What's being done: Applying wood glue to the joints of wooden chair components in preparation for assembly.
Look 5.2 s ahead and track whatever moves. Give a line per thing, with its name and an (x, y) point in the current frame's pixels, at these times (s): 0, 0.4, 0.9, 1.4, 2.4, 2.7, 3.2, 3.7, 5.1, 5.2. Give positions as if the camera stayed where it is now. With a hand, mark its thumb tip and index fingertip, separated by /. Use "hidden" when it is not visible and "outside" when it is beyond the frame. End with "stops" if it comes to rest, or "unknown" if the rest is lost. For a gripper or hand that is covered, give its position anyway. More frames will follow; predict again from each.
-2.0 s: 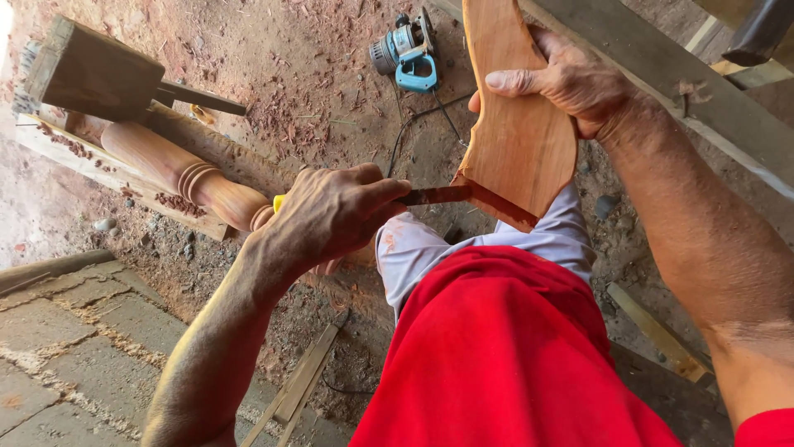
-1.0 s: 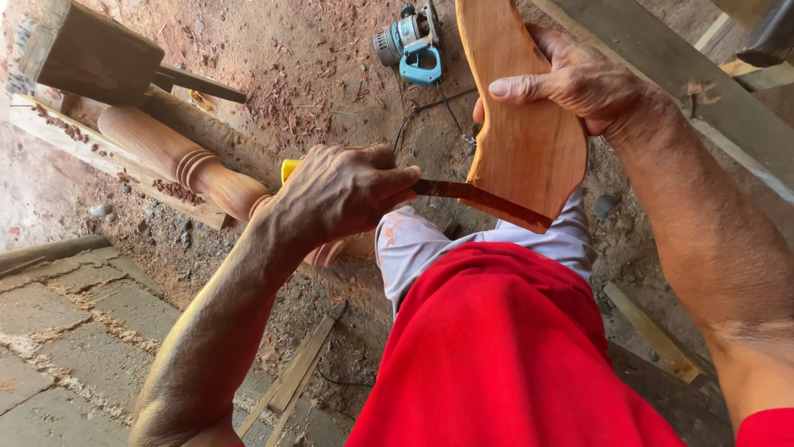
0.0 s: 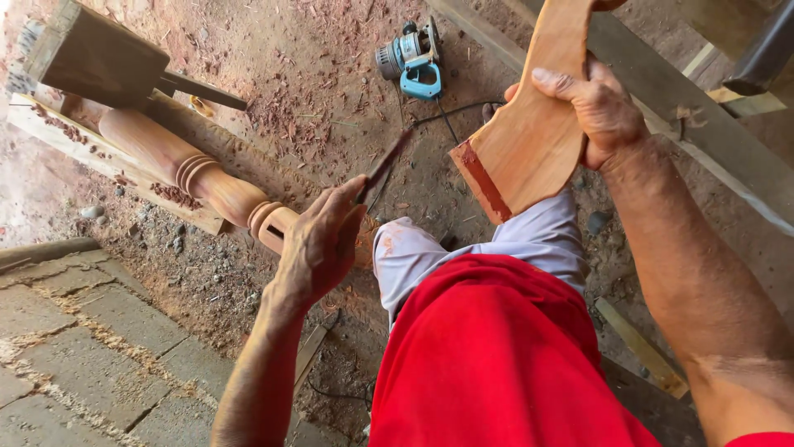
curved wooden chair armrest: (552, 81) (554, 67) (537, 59) (532, 69) (553, 91) (575, 89) (574, 87) (600, 72) (725, 19) (717, 1)
yellow-handled chisel: (362, 192) (400, 207) (417, 194) (415, 185) (417, 174) (375, 175) (400, 199) (427, 221) (390, 131) (392, 51)
left hand: (362, 212)/(361, 182) (399, 225)/(407, 195) (418, 209)/(442, 191) (420, 198)/(443, 185) (421, 190)/(437, 175) (380, 186)/(392, 166) (400, 219)/(399, 189) (428, 244)/(425, 204) (393, 147)/(384, 117) (390, 63)/(387, 42)
right hand: (541, 77)/(533, 50) (545, 58)/(537, 21) (519, 52)/(513, 6) (511, 70)/(499, 26) (538, 112)/(513, 32) (567, 109)/(537, 36) (561, 89)/(558, 49) (587, 71)/(615, 28) (670, 35)/outside (653, 24)/outside

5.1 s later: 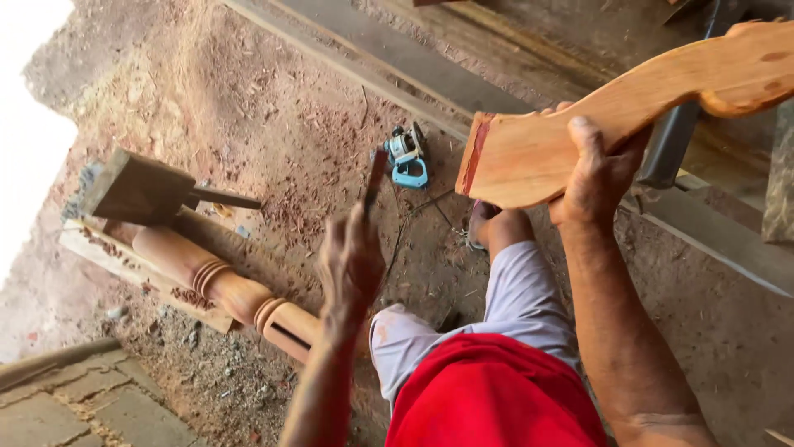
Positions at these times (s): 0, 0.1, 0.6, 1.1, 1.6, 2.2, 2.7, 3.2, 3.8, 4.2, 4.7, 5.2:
curved wooden chair armrest: (627, 109) (617, 96) (518, 54) (520, 47) (522, 43) (503, 36) (496, 36) (507, 37) (508, 44) (514, 43) (541, 54) (576, 89)
yellow-handled chisel: (366, 211) (361, 147) outside (371, 13) outside outside hidden hidden outside outside outside (408, 207)
left hand: (370, 225)/(359, 200) (360, 156)/(357, 140) outside (384, 46)/(362, 11) outside outside outside outside outside outside outside/(360, 4) (414, 222)/(410, 199)
right hand: (584, 124)/(636, 89) (569, 116)/(621, 74) (499, 79)/(518, 38) (499, 74)/(516, 27) (508, 64)/(521, 12) (489, 54)/(500, 12) (486, 58)/(496, 10) (494, 55)/(495, 10) (497, 60)/(505, 10) (505, 61)/(509, 10) (528, 69)/(540, 22) (571, 89)/(552, 76)

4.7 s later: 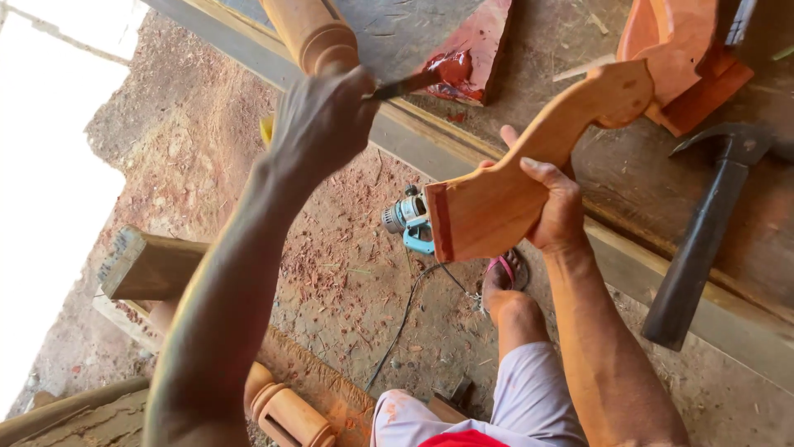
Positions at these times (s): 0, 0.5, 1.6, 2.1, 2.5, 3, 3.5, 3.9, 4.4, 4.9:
curved wooden chair armrest: (542, 151) (577, 196) (574, 221) (571, 221) (568, 221) (569, 221) (550, 232) (550, 236) (557, 238) (561, 229)
yellow-handled chisel: (360, 99) (400, 304) (413, 335) (397, 352) (407, 329) (411, 346) (384, 321) (392, 321) (406, 325) (412, 339)
left hand: (367, 100)/(361, 105) (405, 321)/(403, 294) (416, 354)/(408, 324) (401, 368)/(395, 336) (413, 346)/(403, 315) (410, 368)/(407, 335) (389, 338)/(378, 310) (398, 337)/(384, 309) (410, 339)/(401, 311) (414, 361)/(408, 328)
right hand: (527, 170)/(543, 118) (570, 198)/(553, 177) (570, 217)/(560, 187) (566, 218)/(575, 185) (564, 220)/(570, 184) (558, 220)/(569, 190) (537, 236)/(550, 197) (534, 248)/(549, 206) (535, 243)/(547, 205) (542, 226)/(563, 190)

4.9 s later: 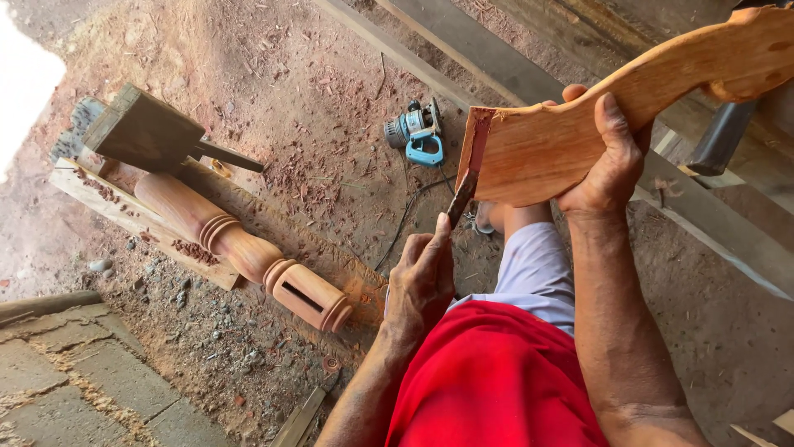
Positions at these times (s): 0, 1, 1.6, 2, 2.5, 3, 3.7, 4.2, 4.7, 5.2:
curved wooden chair armrest: (620, 109) (611, 107) (598, 118) (587, 111) (601, 119) (612, 125) (592, 192) (565, 221) (592, 169) (630, 141)
yellow-handled chisel: (447, 226) (440, 223) (441, 240) (398, 266) (406, 266) (421, 247) (441, 209) (445, 205) (431, 227) (424, 227)
left hand: (445, 250)/(445, 214) (440, 245)/(436, 210) (443, 260)/(438, 231) (401, 280)/(394, 253) (414, 285)/(399, 257) (432, 275)/(413, 235) (461, 228)/(428, 191) (465, 229)/(439, 194) (453, 254)/(420, 212) (413, 239)/(419, 212)
right hand: (610, 100)/(624, 73) (625, 93)/(614, 73) (637, 107)/(608, 88) (635, 84)/(609, 74) (659, 104)/(608, 95) (658, 116)/(654, 84) (550, 177)/(639, 133) (519, 200)/(597, 165) (577, 156)/(666, 112) (635, 117)/(672, 92)

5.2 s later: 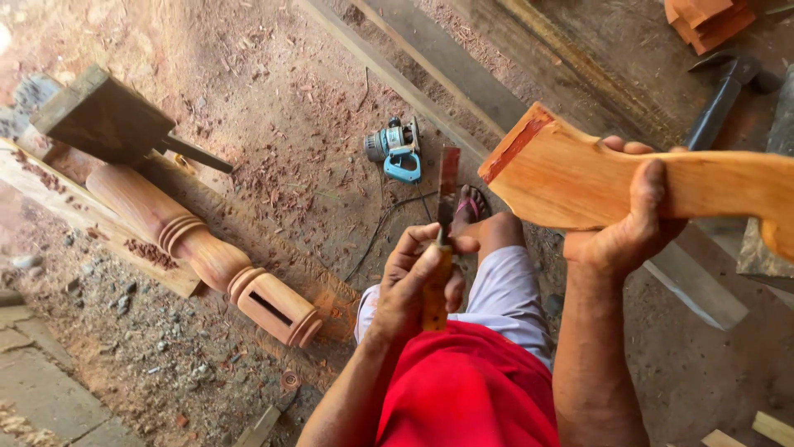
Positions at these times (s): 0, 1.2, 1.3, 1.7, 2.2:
curved wooden chair armrest: (645, 186) (712, 216) (730, 231) (762, 253) (748, 242)
yellow-handled chisel: (442, 242) (442, 146) (447, 135) outside outside
left hand: (430, 253)/(437, 227) (443, 164)/(438, 150) (446, 161)/(439, 131) (455, 16)/outside outside
right hand: (656, 166)/(685, 149) (775, 215)/(728, 185) (788, 232)/(749, 203) outside outside/(783, 232)

